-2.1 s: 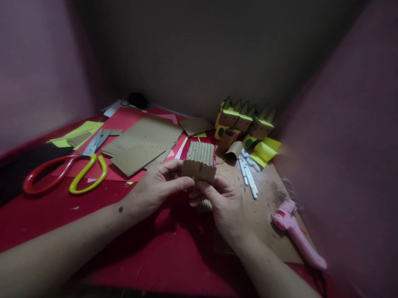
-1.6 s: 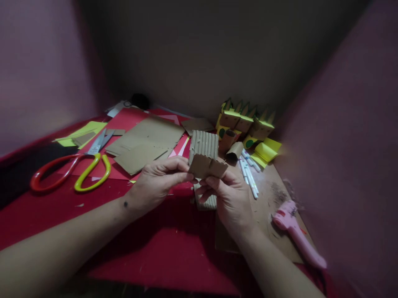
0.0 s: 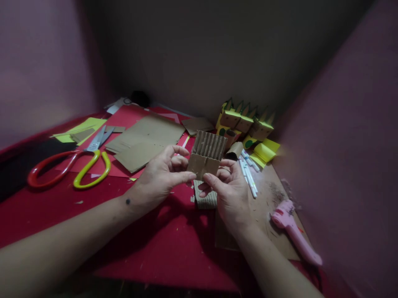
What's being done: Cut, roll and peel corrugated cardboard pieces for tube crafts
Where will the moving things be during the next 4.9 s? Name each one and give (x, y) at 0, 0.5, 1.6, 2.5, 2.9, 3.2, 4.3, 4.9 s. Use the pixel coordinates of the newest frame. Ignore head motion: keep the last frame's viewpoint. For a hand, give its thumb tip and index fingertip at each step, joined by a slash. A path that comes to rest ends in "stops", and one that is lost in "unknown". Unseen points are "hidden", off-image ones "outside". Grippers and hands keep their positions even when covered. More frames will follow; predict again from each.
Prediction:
small partly peeled corrugated cardboard piece: (206, 155) (207, 157) (201, 158) (196, 168) (197, 168) (196, 168) (198, 171) (210, 162)
left hand: (197, 174)/(188, 158) (198, 176)/(193, 160) (193, 176)/(185, 163) (196, 176)/(200, 168) (198, 175)/(203, 172) (200, 174)/(202, 169) (197, 168)/(206, 166) (198, 165)/(194, 165)
right hand: (206, 174)/(220, 167) (196, 175)/(199, 169) (195, 176)/(199, 170) (198, 174)/(196, 165) (200, 174)/(201, 177) (197, 176)/(199, 174) (200, 174)/(206, 157) (206, 174)/(212, 153)

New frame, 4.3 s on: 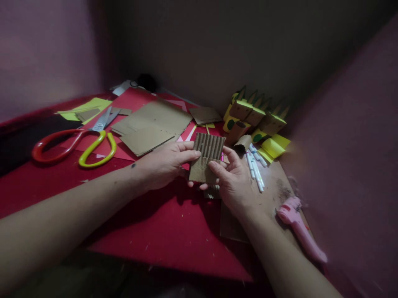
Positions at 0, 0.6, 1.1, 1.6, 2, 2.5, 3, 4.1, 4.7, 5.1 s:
small partly peeled corrugated cardboard piece: (206, 158) (220, 150) (221, 151) (221, 152) (214, 157) (209, 162) (208, 173) (210, 177) (213, 178) (211, 197)
left hand: (207, 154)/(215, 154) (209, 151)/(204, 152) (211, 164)/(201, 169) (206, 166)/(200, 155) (212, 164)/(211, 163) (211, 165)/(212, 160) (210, 165)/(206, 162) (211, 168)/(212, 164) (204, 154)/(206, 158) (213, 182)/(216, 186)
right hand: (209, 162)/(215, 146) (215, 162)/(223, 141) (215, 163)/(226, 141) (215, 164)/(228, 140) (215, 165)/(240, 135) (212, 166)/(210, 152) (212, 168)/(217, 164) (206, 175)/(203, 172) (223, 163)/(200, 165) (224, 185)/(203, 185)

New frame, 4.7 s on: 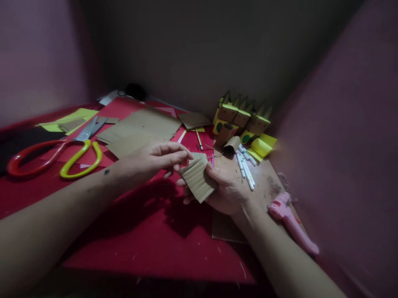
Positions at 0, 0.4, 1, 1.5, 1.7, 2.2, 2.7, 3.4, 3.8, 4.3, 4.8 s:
small partly peeled corrugated cardboard piece: (199, 179) (197, 197) (195, 194) (196, 183) (195, 181) (195, 182) (192, 167) (193, 164) (193, 166) (194, 162) (196, 168)
left hand: (190, 156)/(193, 159) (199, 182)/(203, 186) (202, 179)/(200, 183) (195, 166)/(197, 174) (196, 163)/(198, 179) (194, 171)/(194, 176) (188, 158)/(185, 162) (187, 159)/(190, 156) (187, 163)/(192, 159) (190, 162)/(189, 157) (197, 167)/(192, 173)
right hand: (207, 162)/(186, 167) (209, 183)/(190, 187) (205, 181)/(189, 180) (197, 177)/(182, 174) (193, 178)/(184, 176) (189, 180)/(182, 166) (189, 195)/(192, 150) (195, 174)/(197, 155) (192, 175)/(197, 157) (202, 176)/(201, 153) (196, 169)/(195, 163)

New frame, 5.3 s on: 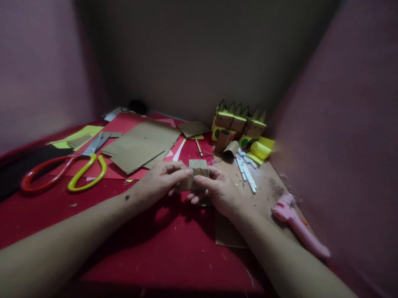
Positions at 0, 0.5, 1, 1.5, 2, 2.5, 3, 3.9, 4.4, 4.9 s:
small partly peeled corrugated cardboard piece: (193, 179) (194, 178) (195, 181) (193, 180) (182, 166) (181, 170) (192, 171) (193, 179) (195, 186) (197, 184)
left hand: (195, 174)/(188, 183) (195, 176)/(185, 185) (196, 173)/(193, 172) (194, 169)/(197, 169) (184, 154)/(187, 152) (183, 154)/(184, 152) (194, 172)/(198, 163) (195, 176)/(195, 172) (191, 181)/(193, 174) (193, 179)/(197, 174)
right hand: (193, 178)/(190, 173) (194, 174)/(192, 173) (198, 169)/(198, 174) (218, 156)/(198, 165) (188, 185)/(197, 171) (200, 191)/(194, 190) (197, 173)/(204, 169) (196, 177)/(194, 175) (200, 179)/(202, 173) (201, 178)/(202, 174)

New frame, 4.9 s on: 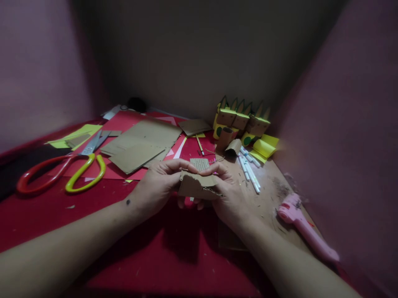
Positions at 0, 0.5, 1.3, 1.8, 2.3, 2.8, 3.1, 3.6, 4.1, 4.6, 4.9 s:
small partly peeled corrugated cardboard piece: (199, 185) (202, 181) (203, 186) (199, 185) (199, 186) (201, 197) (201, 187) (206, 184) (199, 173) (195, 173) (194, 176)
left hand: (194, 179)/(199, 174) (193, 177)/(204, 167) (198, 174)/(200, 175) (199, 179)/(194, 162) (194, 181)/(191, 181) (200, 178)/(196, 190) (201, 185)/(199, 186) (199, 192)/(206, 179) (195, 173)/(196, 175) (194, 174)/(190, 161) (194, 169)/(195, 173)
right hand: (203, 178)/(204, 174) (208, 175)/(209, 172) (212, 176)/(207, 172) (202, 173)/(203, 160) (200, 175)/(202, 175) (197, 180)/(199, 186) (203, 171)/(204, 176) (207, 168)/(211, 166) (197, 175)/(197, 170) (197, 174)/(195, 176) (196, 174)/(191, 174)

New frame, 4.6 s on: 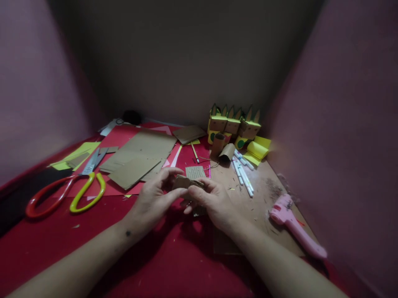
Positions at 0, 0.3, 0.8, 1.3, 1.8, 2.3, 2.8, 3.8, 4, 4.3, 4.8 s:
small partly peeled corrugated cardboard piece: (187, 186) (186, 190) (188, 190) (187, 188) (184, 187) (183, 188) (193, 184) (194, 191) (194, 188) (192, 190) (189, 186)
left hand: (187, 186)/(183, 174) (186, 183)/(188, 186) (185, 184)/(188, 183) (186, 183)/(185, 184) (186, 180)/(186, 187) (193, 179)/(190, 187) (195, 189)/(191, 196) (199, 199)/(202, 198) (198, 199)/(197, 198) (190, 186)/(187, 193) (188, 176)/(181, 187)
right hand: (189, 188)/(188, 189) (187, 188)/(184, 188) (190, 183)/(183, 184) (188, 190)/(181, 187) (185, 195)/(176, 195) (185, 191)/(185, 205) (186, 190)/(187, 197) (192, 189)/(200, 193) (191, 190)/(194, 193) (199, 180)/(195, 194) (192, 186)/(190, 182)

